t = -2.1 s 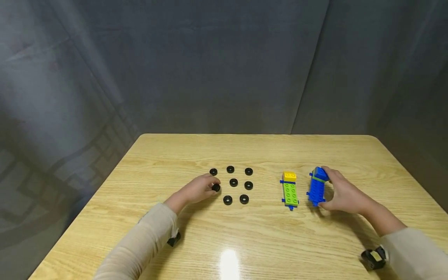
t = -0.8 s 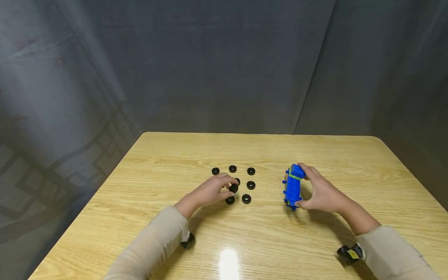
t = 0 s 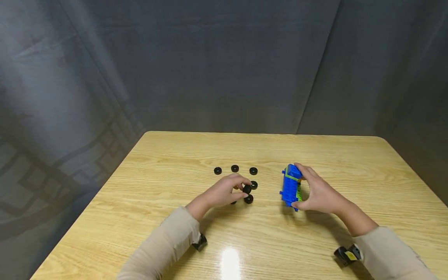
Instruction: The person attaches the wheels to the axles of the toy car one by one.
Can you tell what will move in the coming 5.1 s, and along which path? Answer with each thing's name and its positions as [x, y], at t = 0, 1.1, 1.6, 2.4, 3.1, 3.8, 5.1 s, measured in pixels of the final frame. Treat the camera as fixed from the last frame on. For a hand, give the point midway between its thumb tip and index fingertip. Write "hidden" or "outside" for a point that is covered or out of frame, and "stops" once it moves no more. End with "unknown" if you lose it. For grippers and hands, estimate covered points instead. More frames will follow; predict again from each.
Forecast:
blue toy car chassis: [290, 186] [275, 185] [273, 186] [272, 187] [274, 189] [273, 190] [273, 186]
black toy wheel: [247, 189] [258, 191] [259, 191] stops
left hand: [252, 192] [263, 193] [264, 193] [265, 195] [266, 199] [265, 200] [267, 195]
right hand: [298, 185] [283, 183] [279, 184] [277, 186] [277, 188] [276, 189] [277, 185]

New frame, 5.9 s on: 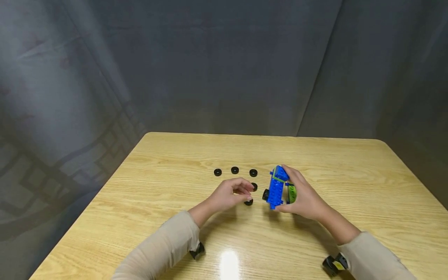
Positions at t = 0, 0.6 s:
left hand: [255, 195] [245, 198]

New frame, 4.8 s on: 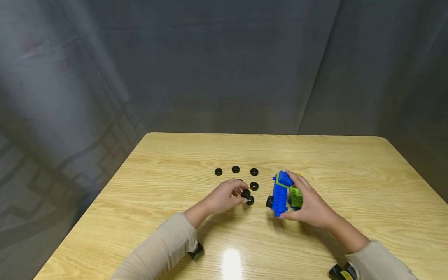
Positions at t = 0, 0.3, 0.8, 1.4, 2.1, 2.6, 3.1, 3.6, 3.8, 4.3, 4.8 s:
blue toy car chassis: [281, 194] [279, 196] [276, 198] [274, 201] [270, 204] [270, 206] [269, 207] [269, 207] [269, 209] [268, 207] [269, 205]
black toy wheel: [270, 201] [268, 204] [265, 207] [263, 211] [260, 213] stops
black toy wheel: [246, 194] [250, 191] [255, 190] [257, 187] stops
left hand: [251, 196] [256, 194] [260, 192] [262, 190] [263, 188] [264, 189] [265, 191] [264, 192] [265, 193] [264, 192] [263, 189]
right hand: [285, 194] [283, 195] [280, 198] [278, 201] [274, 204] [274, 205] [273, 206] [273, 208] [272, 209] [272, 207] [274, 204]

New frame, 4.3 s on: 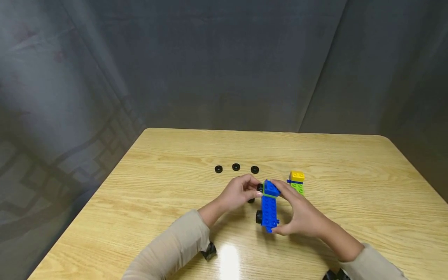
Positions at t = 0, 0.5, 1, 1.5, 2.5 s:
blue toy car chassis: [270, 206] [270, 203] [268, 197] [271, 196] [280, 190]
black toy wheel: [259, 217] [260, 215] [261, 208] [266, 210] [282, 206]
left hand: [265, 191] [264, 188] [260, 185] [261, 186] [246, 180]
right hand: [273, 206] [275, 203] [280, 197] [277, 205] [289, 200]

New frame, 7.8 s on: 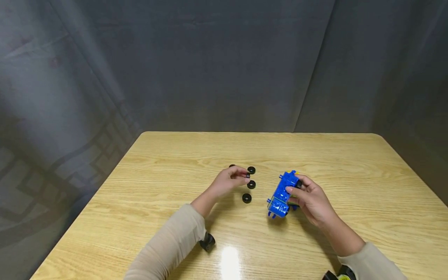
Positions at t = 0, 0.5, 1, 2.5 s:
blue toy car chassis: [283, 194] [281, 198] [278, 200] [275, 205]
black toy wheel: [299, 184] [295, 186] [292, 187] [286, 189]
black toy wheel: [247, 176] [253, 179] [257, 183] [264, 186]
left hand: [252, 178] [257, 181] [262, 184] [268, 187]
right hand: [292, 184] [290, 186] [285, 187] [279, 188]

